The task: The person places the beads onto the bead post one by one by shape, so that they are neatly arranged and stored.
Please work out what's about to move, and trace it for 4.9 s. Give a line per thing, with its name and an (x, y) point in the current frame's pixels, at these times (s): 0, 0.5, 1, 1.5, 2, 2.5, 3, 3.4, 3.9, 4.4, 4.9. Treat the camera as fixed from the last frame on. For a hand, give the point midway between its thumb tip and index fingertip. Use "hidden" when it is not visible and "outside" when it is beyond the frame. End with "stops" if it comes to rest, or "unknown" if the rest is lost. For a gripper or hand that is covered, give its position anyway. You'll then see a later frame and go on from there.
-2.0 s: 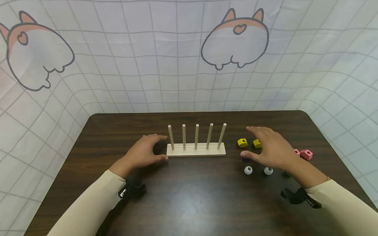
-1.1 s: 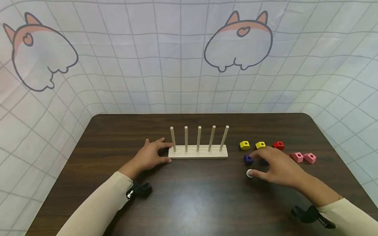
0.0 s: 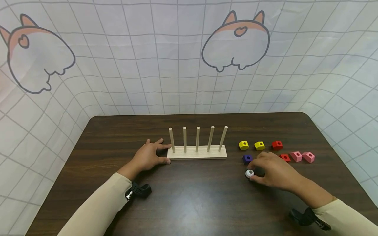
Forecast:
white round bead: (250, 174) (246, 160) (241, 141) (238, 135) (235, 130) (227, 123) (213, 122) (204, 122) (192, 122) (181, 123) (176, 124)
right hand: (246, 173) (243, 159) (239, 141) (237, 136) (234, 131) (225, 124) (212, 124) (203, 123) (191, 123) (181, 124) (176, 124)

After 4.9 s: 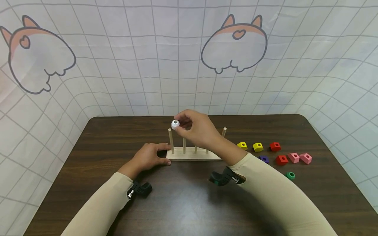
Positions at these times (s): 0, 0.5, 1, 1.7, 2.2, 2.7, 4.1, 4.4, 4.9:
white round bead: (175, 125) (172, 125) (169, 128) (170, 132) (170, 135) (171, 141) (172, 151) stops
right hand: (175, 125) (172, 125) (169, 128) (170, 131) (171, 133) (173, 138) (176, 145) (181, 146) (202, 152)

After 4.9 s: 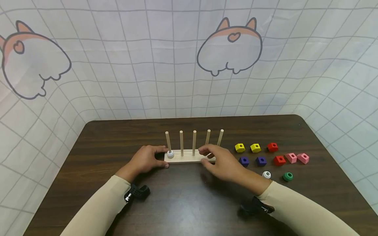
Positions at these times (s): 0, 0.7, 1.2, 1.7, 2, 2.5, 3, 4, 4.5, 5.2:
white round bead: (266, 175) (266, 175) (266, 175) (266, 175) (266, 176) (263, 173) (255, 161) (239, 139) (233, 129) (219, 126)
right hand: (200, 154) (237, 156) (252, 165) (258, 171) (261, 174) (259, 172) (252, 161) (237, 140) (231, 131) (219, 127)

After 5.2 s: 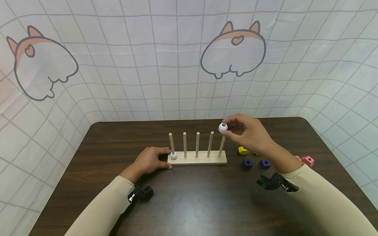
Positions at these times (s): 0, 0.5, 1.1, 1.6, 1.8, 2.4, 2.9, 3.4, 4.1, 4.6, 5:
white round bead: (223, 128) (212, 126) (202, 127) (193, 128) (190, 127) (178, 127) (172, 131) (170, 131) (170, 137) (171, 140) (172, 143)
right hand: (222, 129) (212, 128) (201, 128) (192, 129) (190, 129) (178, 129) (172, 131) (170, 131) (171, 137) (171, 138) (174, 138)

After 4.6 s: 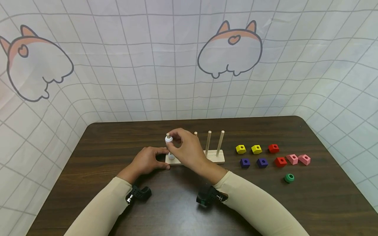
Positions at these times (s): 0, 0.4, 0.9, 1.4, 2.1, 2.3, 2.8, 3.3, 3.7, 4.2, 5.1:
white round bead: (169, 140) (169, 143) (171, 150) stops
right hand: (169, 138) (172, 138) (172, 147) (173, 146) (186, 151) (195, 156) (222, 155) (246, 155) (265, 160) (278, 171) (280, 175)

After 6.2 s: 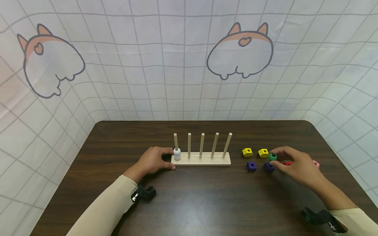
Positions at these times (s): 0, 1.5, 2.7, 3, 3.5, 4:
green round bead: (272, 157) (243, 133) (219, 129) (212, 131) (203, 130) (192, 130)
right hand: (267, 158) (239, 134) (216, 130) (210, 131) (200, 130) (190, 131)

